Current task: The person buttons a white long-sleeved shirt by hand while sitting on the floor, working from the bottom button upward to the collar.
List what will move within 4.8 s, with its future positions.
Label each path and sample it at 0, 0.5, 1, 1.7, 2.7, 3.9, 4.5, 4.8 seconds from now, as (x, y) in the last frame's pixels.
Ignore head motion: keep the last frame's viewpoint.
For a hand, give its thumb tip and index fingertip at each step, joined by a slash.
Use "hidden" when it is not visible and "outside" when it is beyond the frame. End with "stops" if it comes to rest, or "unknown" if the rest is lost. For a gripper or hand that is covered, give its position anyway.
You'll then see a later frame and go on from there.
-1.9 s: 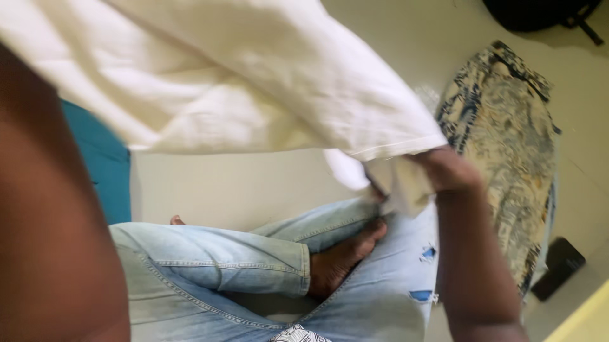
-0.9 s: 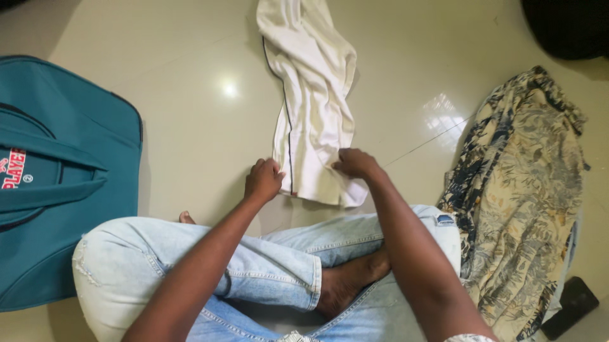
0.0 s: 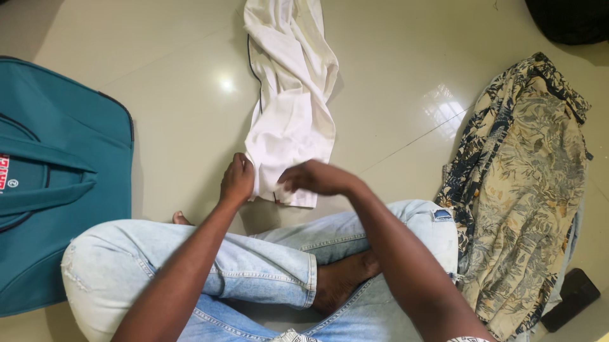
white long-sleeved shirt with red trim: (290, 100) (292, 102) (291, 104) (293, 112) (278, 113) (305, 150) (272, 174) (302, 123)
left hand: (248, 162)/(247, 158) (260, 162)/(254, 167) (211, 151)/(205, 143) (251, 166)/(255, 158) (237, 95)/(228, 89) (292, 71)/(271, 64) (194, 122)/(193, 122) outside
right hand: (298, 179)/(287, 167) (329, 146)/(336, 140) (410, 97)/(416, 96) (318, 149)/(322, 144) (298, 161)/(298, 147) (352, 159)/(332, 152) (328, 201)/(319, 166) (360, 127)/(367, 118)

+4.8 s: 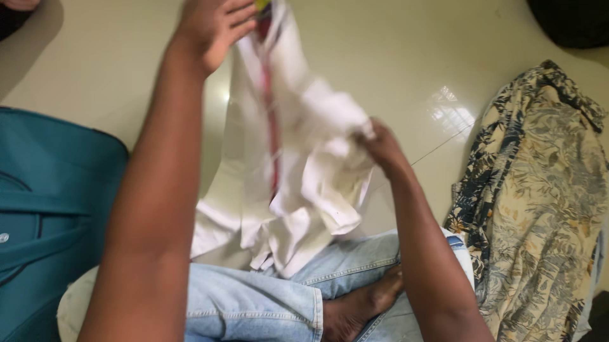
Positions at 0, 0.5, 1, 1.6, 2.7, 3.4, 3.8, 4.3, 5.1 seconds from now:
white long-sleeved shirt with red trim: (290, 147) (308, 134) (304, 135) (289, 136) (264, 136) (263, 130) (260, 131) (265, 137) (265, 144)
left hand: outside (239, 176)/(230, 148) (188, 196)/(171, 177) (265, 171)/(254, 143) (250, 164)/(245, 152) (263, 147)/(246, 124) (293, 197)/(281, 181) (270, 197)/(273, 188) (251, 175)/(244, 155)
right hand: (353, 144)/(361, 133) (361, 151)/(384, 129) (358, 191)/(356, 185) (357, 170)/(365, 167) (384, 113)/(392, 111) (349, 169)/(348, 169) (337, 206)/(338, 197) (312, 205)/(318, 195) (289, 218)/(278, 202)

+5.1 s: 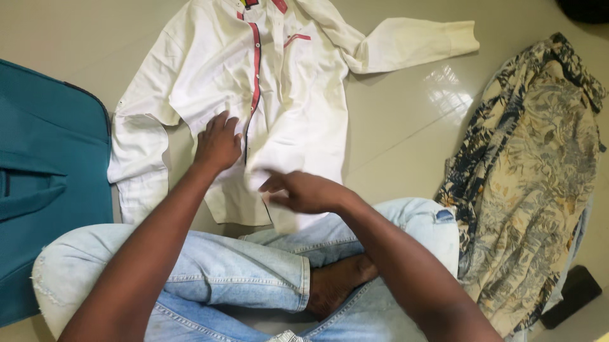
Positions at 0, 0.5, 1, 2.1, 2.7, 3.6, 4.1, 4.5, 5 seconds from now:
white long-sleeved shirt with red trim: (262, 105) (255, 100) (266, 102) (267, 105) (269, 104) (270, 92) (270, 84) (270, 100) (260, 96)
left hand: (242, 138)/(236, 116) (234, 170)/(224, 157) (228, 157)/(214, 132) (245, 185)/(235, 152) (266, 205)/(253, 153) (284, 81)/(263, 46) (269, 87)/(255, 60) (259, 216)/(247, 175) (263, 173)/(252, 166)
right hand: (284, 183)/(272, 167) (333, 176)/(340, 176) (385, 188)/(389, 190) (367, 175)/(363, 161) (347, 205)/(348, 167) (324, 147)/(330, 141) (328, 147)/(334, 141) (320, 173)/(323, 160) (287, 171)/(290, 166)

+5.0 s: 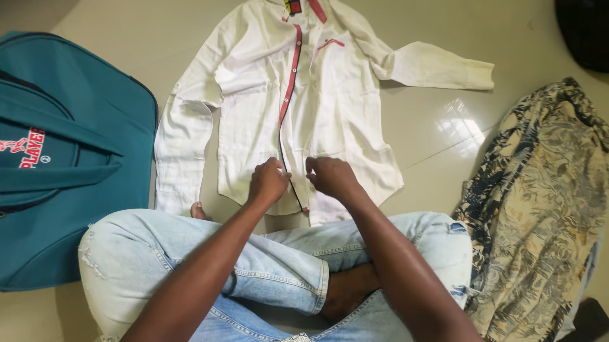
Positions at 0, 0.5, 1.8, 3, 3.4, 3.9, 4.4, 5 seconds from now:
left hand: (288, 175)/(278, 168) (286, 171)/(282, 168) (298, 177)/(299, 171) (302, 172)/(302, 167) stops

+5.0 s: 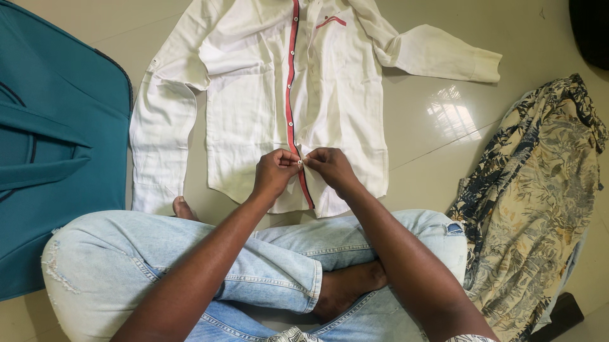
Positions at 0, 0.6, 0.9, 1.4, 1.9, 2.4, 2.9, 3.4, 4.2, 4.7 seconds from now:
left hand: (301, 166)/(298, 161) (301, 164)/(301, 160) (299, 163)/(299, 159) (298, 163)/(299, 160) (297, 163)/(298, 161) (297, 150)/(296, 161) (294, 153)/(296, 158) (295, 154)/(297, 158) (295, 156)/(296, 163) (296, 160)/(296, 166)

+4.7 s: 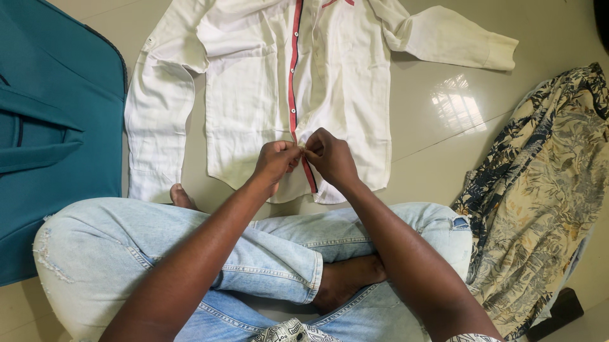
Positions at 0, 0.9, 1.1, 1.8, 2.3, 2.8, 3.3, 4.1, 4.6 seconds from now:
white long-sleeved shirt with red trim: (297, 73) (299, 74) (299, 75) (301, 75) (300, 75) (297, 83) (308, 95) (305, 91) (305, 90)
left hand: (299, 149)/(299, 156) (301, 148)/(303, 147) (302, 150)/(302, 147) (302, 142)/(299, 140) (284, 193)/(287, 159) (281, 168)/(282, 129) (295, 141)/(287, 126) (288, 140)/(295, 130) (290, 128)/(290, 128)
right hand: (306, 152)/(312, 147) (309, 156)/(312, 148) (312, 156)/(311, 148) (313, 166)/(321, 160) (318, 189)/(311, 177) (351, 134)/(363, 115) (335, 127)/(336, 126) (316, 147)/(311, 142) (330, 148)/(330, 146)

